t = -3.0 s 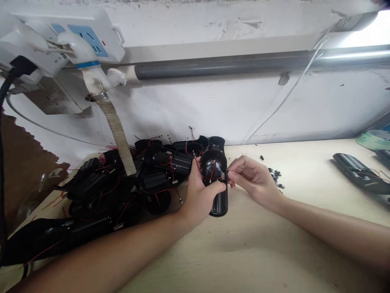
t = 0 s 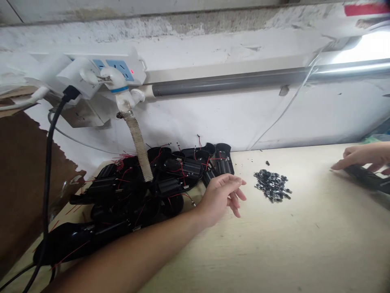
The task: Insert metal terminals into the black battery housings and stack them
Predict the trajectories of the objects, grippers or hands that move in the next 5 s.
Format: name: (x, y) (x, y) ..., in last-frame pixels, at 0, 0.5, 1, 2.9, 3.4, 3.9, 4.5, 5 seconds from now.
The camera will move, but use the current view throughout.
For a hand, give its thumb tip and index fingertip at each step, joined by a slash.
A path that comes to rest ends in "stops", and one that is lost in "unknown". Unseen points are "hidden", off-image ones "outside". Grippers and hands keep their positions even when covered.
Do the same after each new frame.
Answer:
black battery housing with red wires: (366, 173) (322, 141) (306, 132) (231, 193) (232, 198) (230, 199) stops
black battery housing with red wires: hidden (341, 159) (313, 152) stops
black battery housing shell: hidden (323, 157) (295, 148) (295, 148) hidden hidden hidden hidden
left hand: (244, 178)/(245, 185) (245, 179)/(245, 185) (245, 178)/(245, 185) (232, 182)/(229, 174) (239, 190)/(230, 176) (238, 190)/(230, 178) stops
right hand: (321, 132)/(354, 138) (299, 143)/(302, 139) (283, 136)/(288, 123) unknown

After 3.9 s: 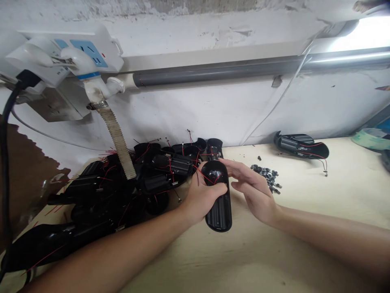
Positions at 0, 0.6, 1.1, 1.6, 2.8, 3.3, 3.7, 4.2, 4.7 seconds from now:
black battery housing with red wires: (218, 196) (216, 196) (215, 196) (217, 195) (211, 186) stops
left hand: (226, 187)/(219, 175) (223, 186)/(218, 173) (224, 187)/(217, 174) (222, 186)/(216, 174) (212, 175)/(205, 167) (215, 180)/(209, 171) stops
right hand: (233, 186)/(220, 162) (230, 183)/(219, 161) (247, 150)/(240, 137) (249, 167)/(248, 167) (222, 174)/(220, 174) (222, 175)/(220, 172) (222, 177)/(222, 171) (221, 177)/(223, 173) (222, 179)/(225, 174)

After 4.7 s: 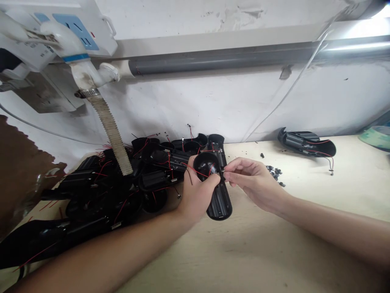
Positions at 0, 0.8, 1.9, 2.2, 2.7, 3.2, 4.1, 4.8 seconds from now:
black battery housing with red wires: (213, 186) (213, 190) (219, 189) (219, 190) stops
small metal terminal: (222, 172) (225, 179) hidden hidden hidden hidden hidden hidden
left hand: (216, 175)/(209, 167) (220, 179)/(208, 168) (238, 197)/(225, 162) (240, 198)/(228, 165) (239, 200)/(229, 170) (242, 203)/(231, 177) (259, 203)/(233, 164) (252, 201)/(235, 170)
right hand: (224, 176)/(227, 171) (227, 180)/(221, 162) (233, 189)/(214, 156) (234, 192)/(215, 156) (233, 194)/(215, 157) (230, 194)/(216, 159) (232, 191)/(215, 157) (230, 194)/(216, 161)

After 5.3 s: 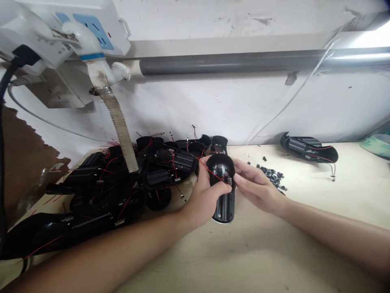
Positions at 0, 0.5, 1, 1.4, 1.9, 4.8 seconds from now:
black battery housing with red wires: (222, 188) (227, 187) (230, 188) (227, 188) (227, 193) (81, 162)
left hand: (232, 185)/(222, 162) (231, 191)/(225, 164) (233, 192)/(227, 166) (232, 189)/(222, 164) (242, 190)/(229, 164) (237, 170)/(241, 182)
right hand: (233, 177)/(220, 156) (234, 189)/(227, 165) (238, 191)/(230, 167) (237, 190)/(227, 164) (245, 176)/(230, 155) unknown

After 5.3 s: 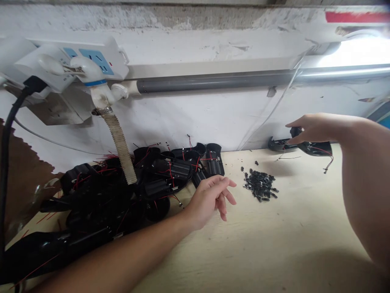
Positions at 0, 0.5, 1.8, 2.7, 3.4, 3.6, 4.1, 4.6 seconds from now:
small metal terminal: hidden hidden hidden hidden (237, 165) (233, 158) (220, 172) (220, 175)
left hand: (230, 177)/(235, 187) (207, 161)/(231, 183) (226, 182)/(219, 177) (225, 188)/(217, 179) (225, 185)/(217, 178) (223, 184)/(215, 178) (215, 177)/(212, 169) (216, 178)/(212, 171)

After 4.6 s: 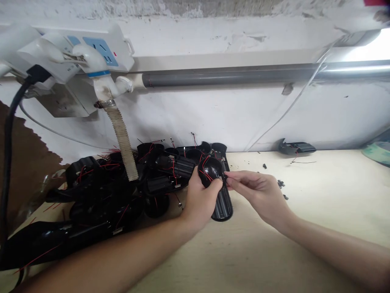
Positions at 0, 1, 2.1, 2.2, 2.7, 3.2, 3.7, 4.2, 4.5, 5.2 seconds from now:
black battery housing with red wires: (216, 188) (215, 190) (221, 198) (221, 198) (222, 200) (221, 199) (221, 199) (223, 200) (223, 200) (222, 195)
left hand: (220, 179)/(216, 172) (222, 179)/(213, 172) (246, 207)/(229, 171) (248, 208)/(229, 172) (243, 209)/(231, 183) (242, 207)/(231, 182) (246, 207)/(232, 183) (256, 208)/(234, 177) (255, 206)/(240, 183) (226, 176)/(221, 169)
right hand: (228, 181)/(225, 175) (227, 183)/(227, 182) (233, 198)/(226, 170) (234, 199)/(226, 171) (234, 198)/(221, 168) (231, 194)/(221, 168) (232, 195)/(221, 167) (230, 199)/(218, 168) (230, 199)/(219, 168) (231, 185)/(219, 163)

